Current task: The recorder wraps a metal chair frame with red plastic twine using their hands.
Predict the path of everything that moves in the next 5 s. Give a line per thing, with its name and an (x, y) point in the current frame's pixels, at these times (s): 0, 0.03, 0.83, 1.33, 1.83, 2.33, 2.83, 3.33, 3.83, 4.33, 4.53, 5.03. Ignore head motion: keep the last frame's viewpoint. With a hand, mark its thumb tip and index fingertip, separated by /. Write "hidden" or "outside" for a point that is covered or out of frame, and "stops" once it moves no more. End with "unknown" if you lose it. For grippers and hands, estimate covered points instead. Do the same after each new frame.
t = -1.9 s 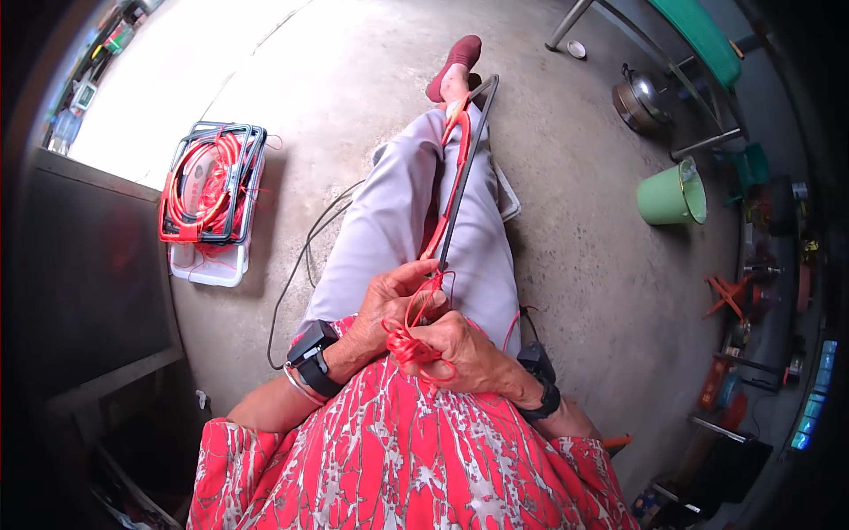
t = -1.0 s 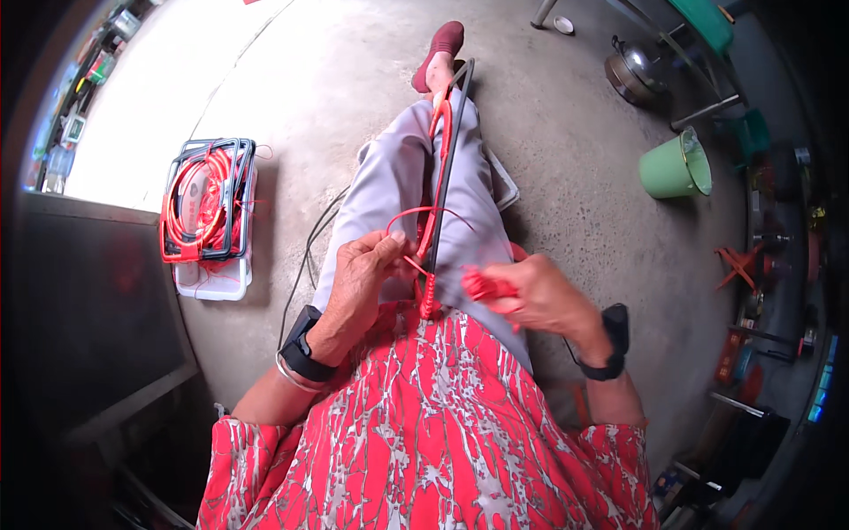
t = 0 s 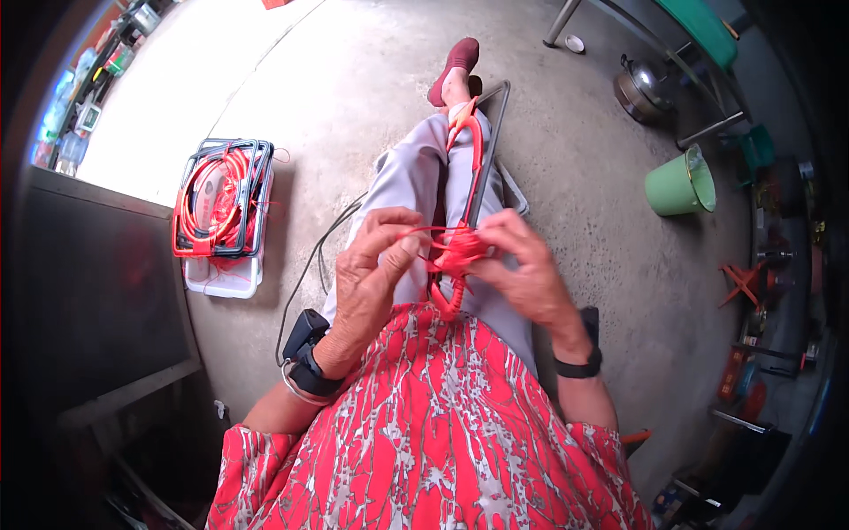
metal chair frame partly wrapped in red: (474, 201) (475, 203) (450, 204) (451, 201) (454, 199) (450, 191) (465, 203) (472, 208) (460, 203) (465, 201) (464, 202) (466, 194)
bundle of red plastic twine: (462, 252) (473, 251) (532, 278) (498, 286) (522, 221) (460, 211) (439, 229) (576, 288) (583, 312) (464, 320) (451, 328) (476, 248)
left hand: (420, 243)/(426, 245) (417, 240)/(425, 240) (434, 259)/(452, 266) (432, 265)/(441, 268) (417, 260)/(421, 244) (414, 235)/(415, 234) (441, 270)/(444, 270) (459, 290)/(459, 279) (450, 286)/(452, 272) (449, 284)/(452, 264) (446, 287)/(451, 269) (454, 262)/(452, 258)
right hand: (478, 265)/(473, 237) (494, 264)/(489, 235) (522, 270)/(509, 259) (483, 300)/(493, 318) (513, 229)/(527, 219) (470, 267)/(473, 258) (465, 278)/(449, 261) (616, 278)/(589, 264) (568, 307)/(565, 288) (444, 330)/(455, 332) (425, 335)/(441, 336) (460, 269)/(467, 232)

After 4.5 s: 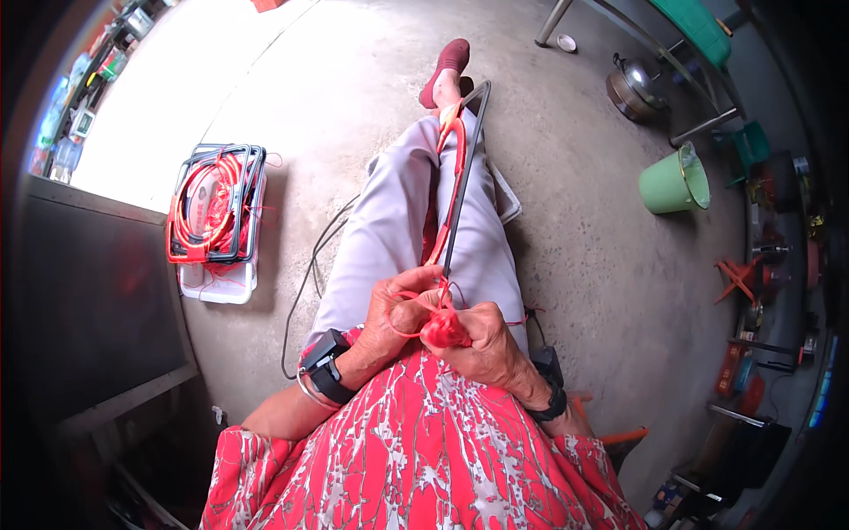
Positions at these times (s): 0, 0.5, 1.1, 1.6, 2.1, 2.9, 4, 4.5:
bundle of red plastic twine: (446, 330) (469, 250) (433, 268) (422, 258) (515, 227) (511, 275) (501, 304) (534, 226)
left hand: (440, 289)/(444, 271) (447, 265)/(445, 260) (431, 269)/(427, 275) (412, 247)/(407, 252) (428, 234)/(439, 250) (451, 291)/(455, 273) (443, 284)/(444, 276) (444, 281)/(443, 280)
right hand: (420, 338)/(437, 338) (454, 272)/(459, 234) (449, 289)/(451, 278) (436, 273)/(435, 246) (520, 236)/(507, 218) (496, 288)/(487, 274) (486, 321)/(497, 339) (517, 235)/(536, 212)

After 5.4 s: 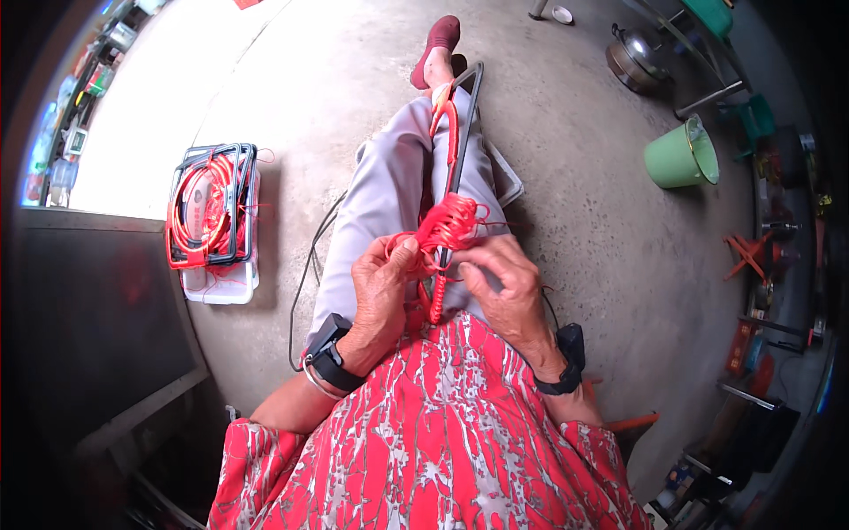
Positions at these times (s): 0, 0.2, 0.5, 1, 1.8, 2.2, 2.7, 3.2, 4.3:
bundle of red plastic twine: (442, 228) (432, 195) (435, 213) (436, 223) (514, 242) (615, 301) (541, 345) (384, 382) (413, 298)
left hand: (412, 239)/(416, 239) (390, 219)/(402, 225) (420, 245)/(420, 249) (435, 259)/(434, 260) (450, 279)/(456, 274) (444, 281)/(453, 264) (447, 287)/(455, 259) (444, 289)/(447, 271) (411, 251)/(420, 253)
right hand: (468, 266)/(468, 258) (484, 259)/(479, 255) (451, 266)/(447, 250) (460, 275)/(455, 263) (529, 258)/(534, 238) (627, 306)/(606, 299) (519, 358)/(517, 339) (393, 404)/(394, 398) (403, 326)/(403, 301)

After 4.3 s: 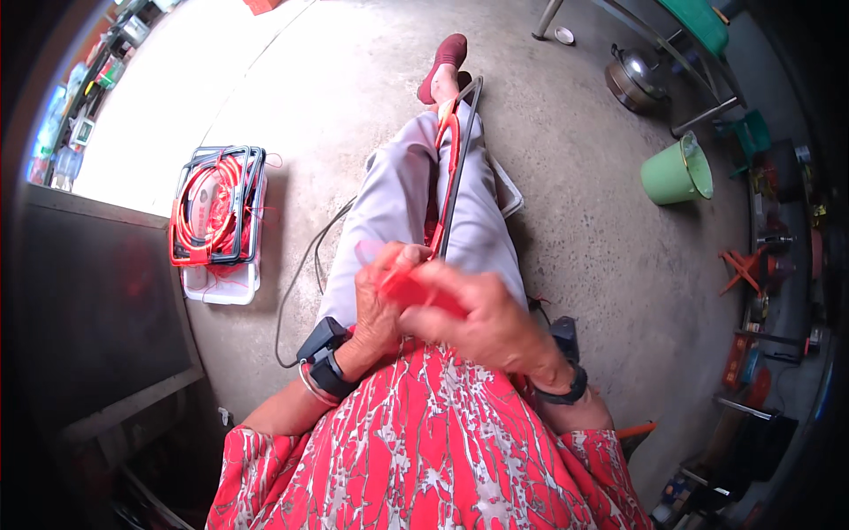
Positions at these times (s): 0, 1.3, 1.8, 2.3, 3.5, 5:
bundle of red plastic twine: (422, 291) (457, 272) (456, 273) (456, 273) (458, 271) (545, 262)
right hand: (412, 318)/(412, 295) (455, 281)/(463, 277) (452, 281)/(457, 277) (452, 280)/(457, 275) (453, 281)/(460, 277) (548, 261)/(528, 257)

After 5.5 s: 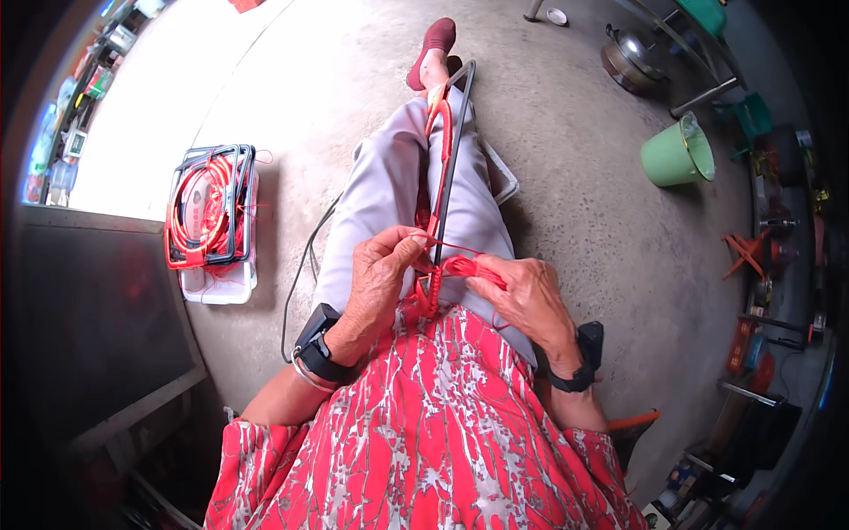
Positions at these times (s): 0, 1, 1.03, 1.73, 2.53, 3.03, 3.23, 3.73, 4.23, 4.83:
bundle of red plastic twine: (472, 272) (446, 261) stops
right hand: (473, 286)/(475, 269) (440, 266)/(443, 260) (441, 266)/(443, 260) (435, 271)/(429, 256) (432, 270)/(432, 259) (434, 269)/(433, 258) (433, 270)/(432, 259) (436, 270)/(435, 261) (437, 269)/(437, 259) (452, 270)/(454, 253)

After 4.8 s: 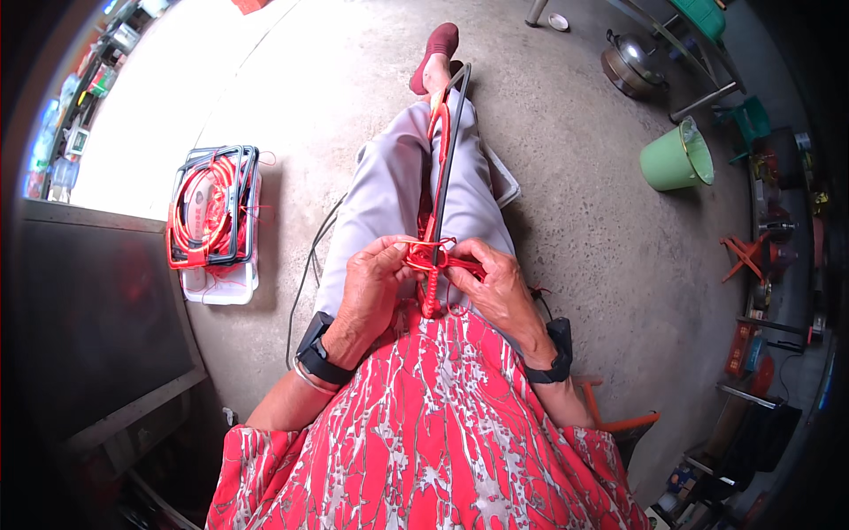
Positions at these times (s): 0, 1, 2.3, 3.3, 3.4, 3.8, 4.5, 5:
metal chair frame partly wrapped in red: (442, 192) (450, 196) (452, 191) (471, 160) (471, 166) (483, 177) (504, 179) (520, 187)
bundle of red plastic twine: (448, 261) (430, 258) (565, 298) (611, 349) (589, 337) (528, 286) (549, 298) (552, 162)
left hand: (404, 245)/(415, 246) (404, 246)/(422, 246) (453, 293)/(463, 271) (474, 256)/(473, 217) (474, 266)/(477, 233) (478, 273)/(477, 244) (505, 281)/(510, 255) (511, 226)/(538, 245)
right hand: (454, 271)/(456, 255) (464, 268)/(462, 248) (551, 287)/(558, 281) (629, 344)/(631, 354) (584, 316)/(582, 320) (507, 265)/(499, 249) (524, 274)/(519, 278) (521, 141)/(524, 142)

